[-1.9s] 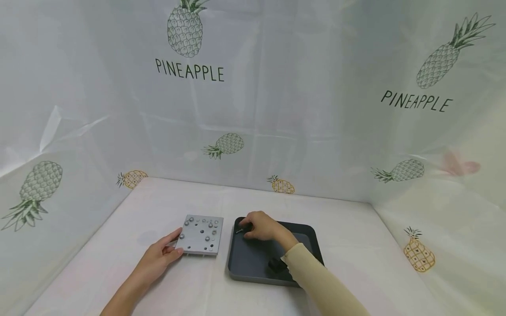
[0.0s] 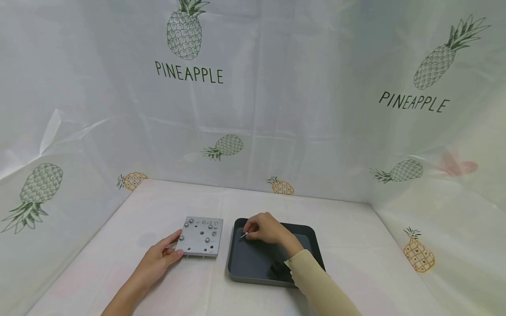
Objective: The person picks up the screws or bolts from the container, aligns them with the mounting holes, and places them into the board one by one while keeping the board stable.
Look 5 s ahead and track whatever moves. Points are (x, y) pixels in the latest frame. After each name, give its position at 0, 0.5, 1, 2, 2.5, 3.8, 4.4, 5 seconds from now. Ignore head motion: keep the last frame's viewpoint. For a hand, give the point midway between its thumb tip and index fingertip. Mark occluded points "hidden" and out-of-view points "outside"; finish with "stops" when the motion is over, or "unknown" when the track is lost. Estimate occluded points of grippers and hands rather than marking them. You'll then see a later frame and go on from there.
small silver bolt: (244, 235) (234, 234) (220, 241) (212, 245) stops
right hand: (245, 238) (235, 237) (221, 244) (210, 248) (209, 248) (209, 250) (213, 242) (249, 227)

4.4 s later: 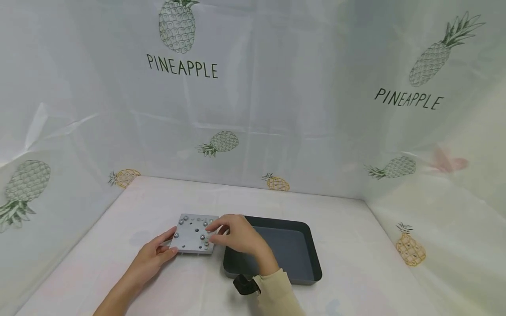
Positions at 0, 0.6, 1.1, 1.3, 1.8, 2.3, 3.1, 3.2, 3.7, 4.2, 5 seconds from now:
small silver bolt: (250, 226) (250, 226) (250, 226) (250, 226) (251, 231) (252, 232) (250, 234) (250, 234) (249, 235) (238, 230) (204, 221)
right hand: (208, 239) (244, 225) (248, 230) (248, 233) (251, 237) (253, 237) (250, 238) (251, 239) (250, 240) (237, 234) (203, 224)

